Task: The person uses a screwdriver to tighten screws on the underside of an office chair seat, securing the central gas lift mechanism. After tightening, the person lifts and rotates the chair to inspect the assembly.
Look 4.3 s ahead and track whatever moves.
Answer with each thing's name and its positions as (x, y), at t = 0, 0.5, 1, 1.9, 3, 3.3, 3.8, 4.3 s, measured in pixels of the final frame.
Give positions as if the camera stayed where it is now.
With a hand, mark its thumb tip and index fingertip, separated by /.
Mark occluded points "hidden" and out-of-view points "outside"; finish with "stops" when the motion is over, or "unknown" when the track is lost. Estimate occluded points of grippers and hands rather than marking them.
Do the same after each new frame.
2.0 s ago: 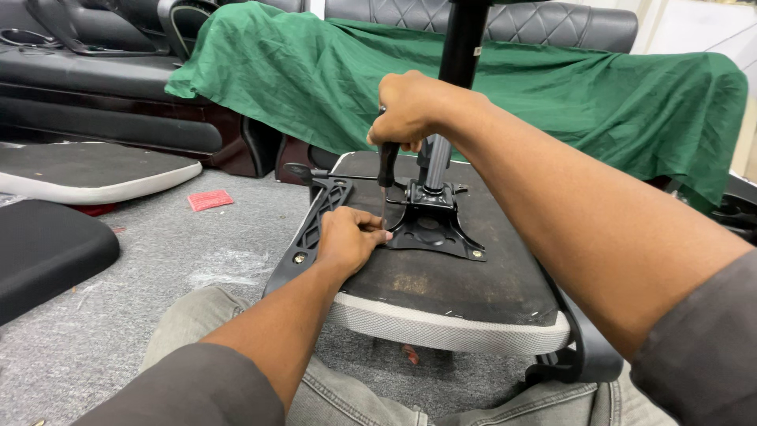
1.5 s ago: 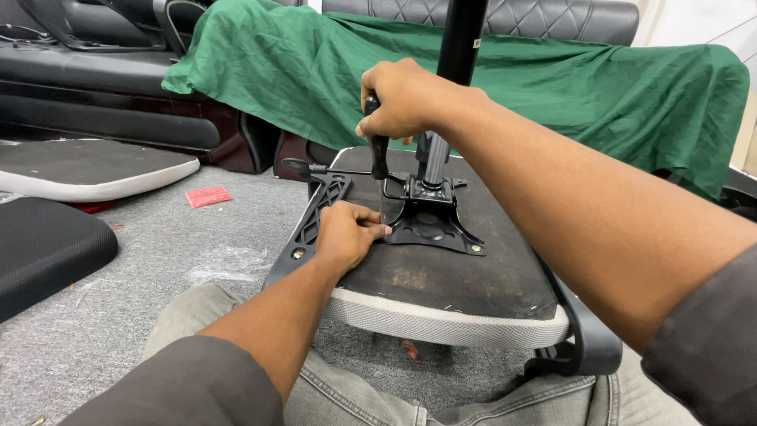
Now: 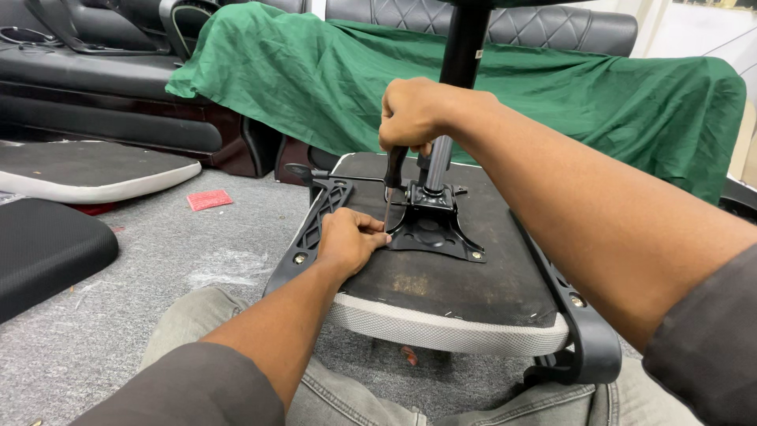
right hand: (390, 145)/(408, 146) (379, 139)/(423, 145) (390, 145)/(412, 116) (372, 149)/(391, 132) (384, 154)/(393, 128) (376, 152)/(399, 138) (373, 151)/(386, 125) (382, 150)/(396, 133)

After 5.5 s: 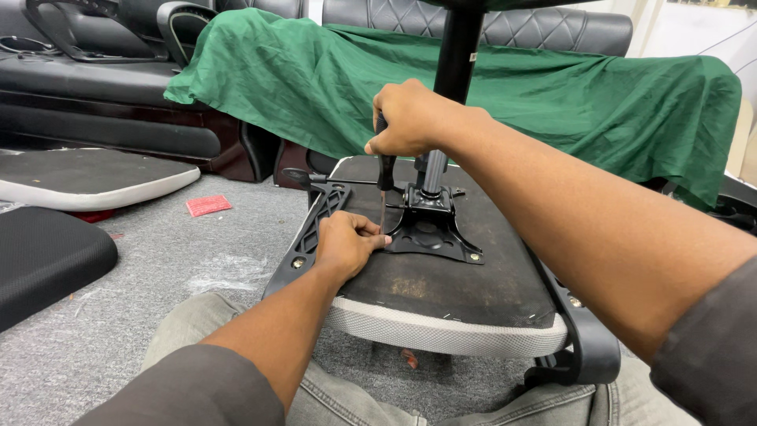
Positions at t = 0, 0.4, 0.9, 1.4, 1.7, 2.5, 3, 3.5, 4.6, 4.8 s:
right hand: (376, 153)/(392, 137) (369, 152)/(404, 149) (399, 144)/(426, 150) (377, 150)/(375, 131) (371, 154)/(375, 134) (385, 139)/(403, 121) (381, 142)/(409, 150) (377, 144)/(411, 142) (379, 150)/(410, 146) (387, 142)/(431, 148)

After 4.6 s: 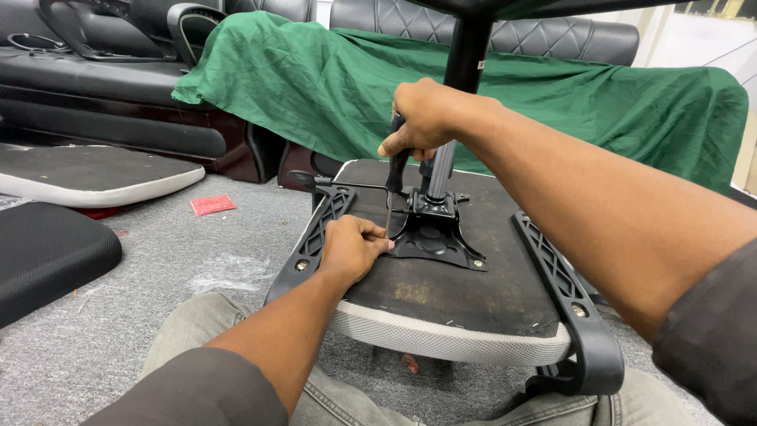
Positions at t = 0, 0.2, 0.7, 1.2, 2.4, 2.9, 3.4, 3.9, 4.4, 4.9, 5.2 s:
left hand: (391, 245)/(386, 236) (391, 245)/(385, 235) (391, 243)/(384, 236) (375, 244)/(384, 234) (383, 244)/(384, 236) (373, 242)/(384, 231) (382, 238)/(383, 232) (383, 234)/(384, 232) (386, 228)/(383, 221) stops
right hand: (386, 155)/(416, 152) (393, 147)/(437, 154) (394, 148)/(398, 123) (388, 152)/(404, 140) (387, 160)/(387, 140) (395, 148)/(432, 152) (397, 156)/(391, 134) (388, 149)/(381, 141) (384, 88)/(391, 129) (345, 101)/(369, 131) (360, 95)/(372, 140)

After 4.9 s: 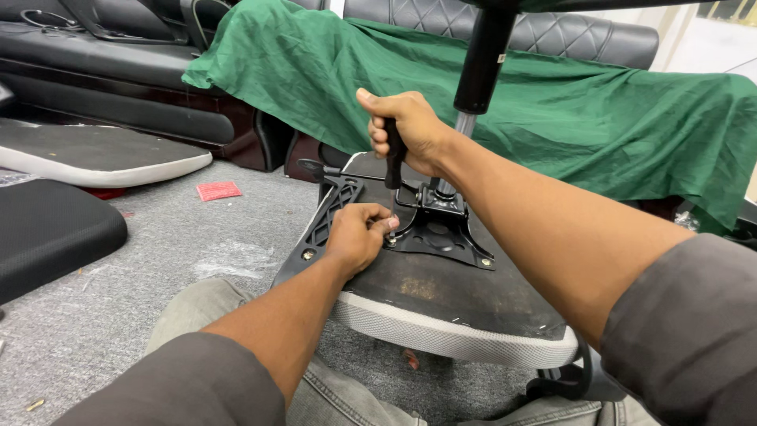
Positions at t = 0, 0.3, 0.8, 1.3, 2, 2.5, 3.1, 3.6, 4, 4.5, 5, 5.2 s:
black-handled screwdriver: (394, 173) (393, 178) (388, 172) (399, 179) (390, 174) (389, 172) (393, 174) (398, 171) (411, 176) (398, 172) (400, 171) (408, 173)
right hand: (360, 90)/(383, 122) (376, 84)/(385, 131) (353, 100)/(367, 120) (400, 81)/(398, 121) (360, 85)/(372, 123) (351, 103)/(376, 119) (362, 96)/(387, 119) (372, 93)/(396, 111) (431, 90)/(419, 119) (371, 88)/(396, 111) (378, 88)/(399, 111) (411, 88)/(414, 109)

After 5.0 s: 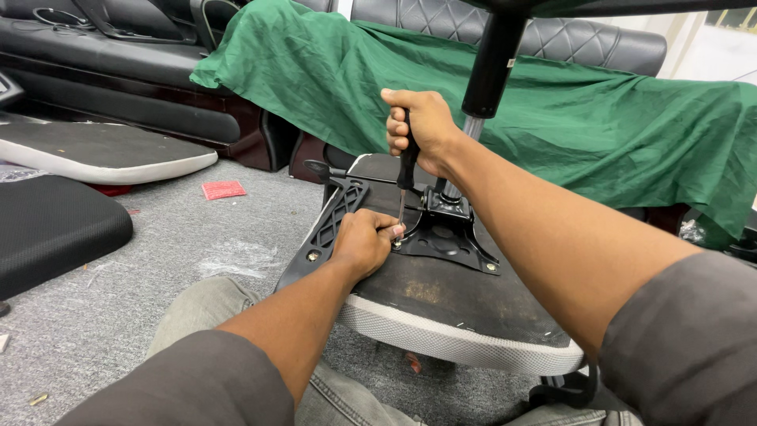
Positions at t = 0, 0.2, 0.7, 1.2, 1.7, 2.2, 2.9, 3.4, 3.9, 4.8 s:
right hand: (386, 91)/(406, 114) (418, 91)/(421, 113) (378, 127)/(396, 134) (403, 158)/(405, 142) (395, 141)/(429, 130) (401, 155)/(409, 144) (402, 149)/(446, 149) (411, 160)/(413, 144) (401, 159)/(399, 142) (396, 151)/(435, 152)

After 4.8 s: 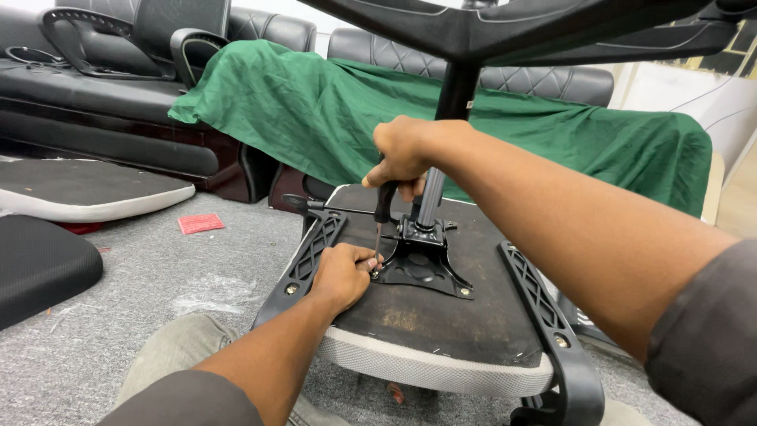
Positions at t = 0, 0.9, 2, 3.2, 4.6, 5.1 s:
right hand: (369, 187)/(405, 186) (367, 189)/(376, 176) (374, 183)/(395, 176) (358, 137)/(378, 166) (377, 124)/(373, 161) (341, 144)/(362, 157)

